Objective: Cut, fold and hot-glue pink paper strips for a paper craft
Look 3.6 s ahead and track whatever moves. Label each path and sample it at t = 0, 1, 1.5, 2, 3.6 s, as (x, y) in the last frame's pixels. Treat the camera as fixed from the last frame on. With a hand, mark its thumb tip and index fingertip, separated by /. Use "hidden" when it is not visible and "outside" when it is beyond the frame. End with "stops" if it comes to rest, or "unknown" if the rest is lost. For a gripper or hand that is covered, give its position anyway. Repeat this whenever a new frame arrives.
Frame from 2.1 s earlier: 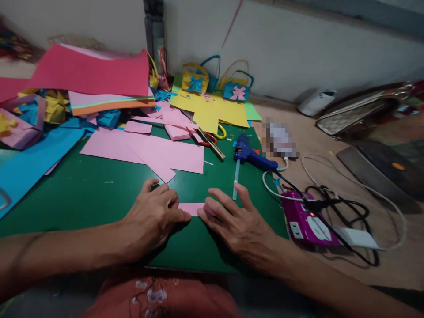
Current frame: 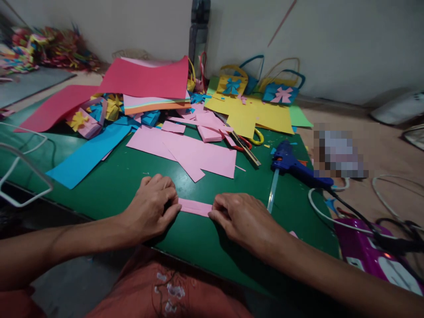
folded pink paper strip: (195, 208) (197, 208) (200, 209) (219, 216) (215, 220)
blue hot glue gun: (293, 163) (293, 163) (293, 163) (293, 163) (313, 211)
left hand: (178, 199)/(173, 206) (171, 206)/(191, 210) (176, 224)/(189, 210) (193, 251)/(201, 218) (207, 212)/(202, 219)
right hand: (213, 210)/(219, 218) (218, 211)/(213, 206) (217, 210)/(212, 205) (258, 241)/(242, 226) (301, 238)/(290, 227)

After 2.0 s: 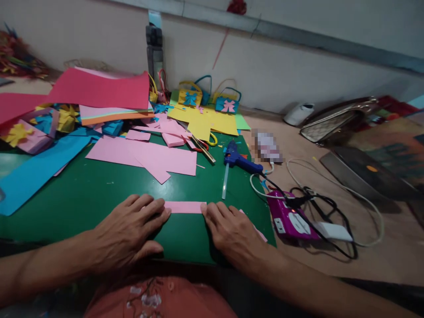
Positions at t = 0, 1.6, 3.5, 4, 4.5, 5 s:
folded pink paper strip: (185, 208) (181, 211) (176, 212) (179, 212) (178, 212) (173, 209)
blue hot glue gun: (238, 159) (240, 185) hidden hidden (221, 207) (208, 199)
left hand: (163, 243)/(170, 212) (173, 205)/(170, 213) (172, 208)/(166, 216) (172, 208)/(166, 216) (171, 206)/(166, 214) (187, 275)/(187, 228)
right hand: (217, 221)/(205, 212) (235, 205)/(232, 201) unknown

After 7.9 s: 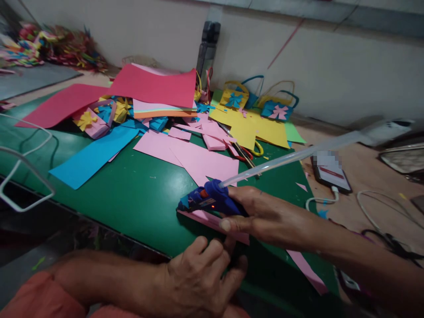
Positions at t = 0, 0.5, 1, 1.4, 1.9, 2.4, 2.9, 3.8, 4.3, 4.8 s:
blue hot glue gun: (212, 198) (310, 173) (281, 182) (288, 188) stops
left hand: outside/(245, 257) outside/(244, 259) (216, 281)/(213, 230) (220, 294)/(214, 229) (226, 306)/(221, 235) (200, 272)/(205, 223) (171, 225)/(175, 203) (189, 254)/(192, 219) (189, 259)/(196, 219) (188, 257)/(197, 218)
right hand: (219, 220)/(209, 211) (310, 183)/(305, 158) (300, 193)/(289, 179) (249, 260)/(230, 236) (244, 260)/(227, 234) (252, 261)/(231, 238) (262, 261)/(240, 242) (260, 267)/(243, 243) (245, 261)/(230, 234) (271, 267)/(253, 247)

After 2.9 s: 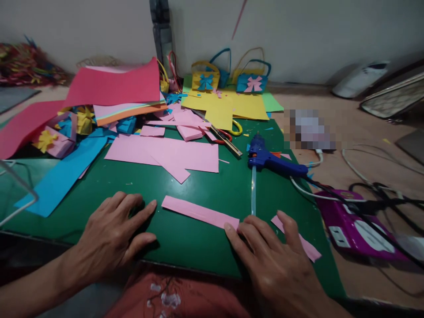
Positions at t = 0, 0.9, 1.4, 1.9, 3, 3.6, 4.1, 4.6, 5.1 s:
folded pink paper strip: (200, 213) (200, 214) (198, 215) (198, 215) (205, 211) (189, 187) (202, 215) (208, 224) (207, 222)
left hand: (152, 228)/(155, 204) (175, 253)/(176, 216) (176, 258)/(180, 214) (175, 256)/(180, 214) (189, 223)/(188, 211) (205, 204)/(205, 206) (171, 203)/(171, 171) (190, 230)/(193, 231) (190, 224)/(191, 230)
right hand: (247, 242)/(227, 227) (247, 248)/(230, 228) (229, 247)/(213, 222) (258, 246)/(240, 229) (239, 228)/(234, 228) (245, 202)/(235, 184) (233, 215)/(230, 228) (229, 226)/(223, 235) (222, 225)/(221, 229)

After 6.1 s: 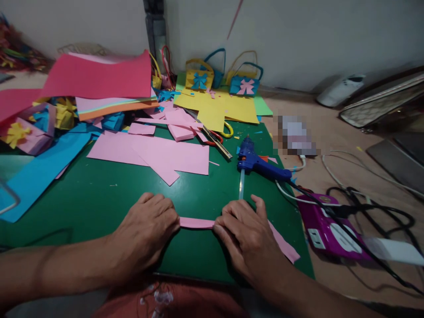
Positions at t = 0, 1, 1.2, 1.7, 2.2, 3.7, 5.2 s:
folded pink paper strip: (197, 223) (199, 224) (198, 224) (199, 224) (198, 223) (193, 223) (169, 218)
left hand: (173, 221)/(172, 232) (181, 218)/(174, 228) (180, 217)/(173, 228) (181, 214)/(172, 226) (181, 213)/(173, 225) (180, 215)/(173, 221) (148, 210)/(145, 220)
right hand: (218, 220)/(216, 230) (222, 219)/(222, 233) (222, 219)/(223, 233) (222, 219)/(221, 232) (221, 218)/(221, 232) (237, 242)/(220, 225) (188, 215)/(193, 226)

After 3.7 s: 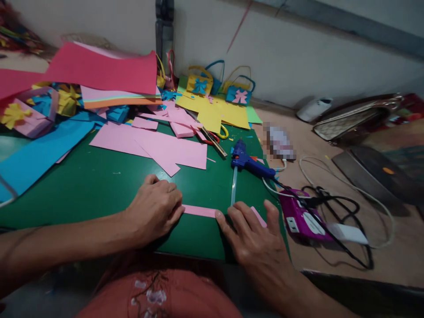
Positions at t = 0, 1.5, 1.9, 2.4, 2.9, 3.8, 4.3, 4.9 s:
folded pink paper strip: (193, 210) (172, 205) (169, 205) (170, 205) (182, 208) (175, 204) (179, 206) (181, 206)
left hand: (181, 203)/(174, 208) (153, 196)/(149, 206) (156, 196)/(150, 204) (156, 195)/(149, 204) (158, 203)/(183, 202) (110, 200)/(132, 197) (170, 201)/(170, 208) (176, 236)/(175, 204)
right hand: (232, 225)/(217, 213) (189, 203)/(193, 213) (182, 203)/(191, 210) (182, 203)/(191, 208) (189, 203)/(191, 207) stops

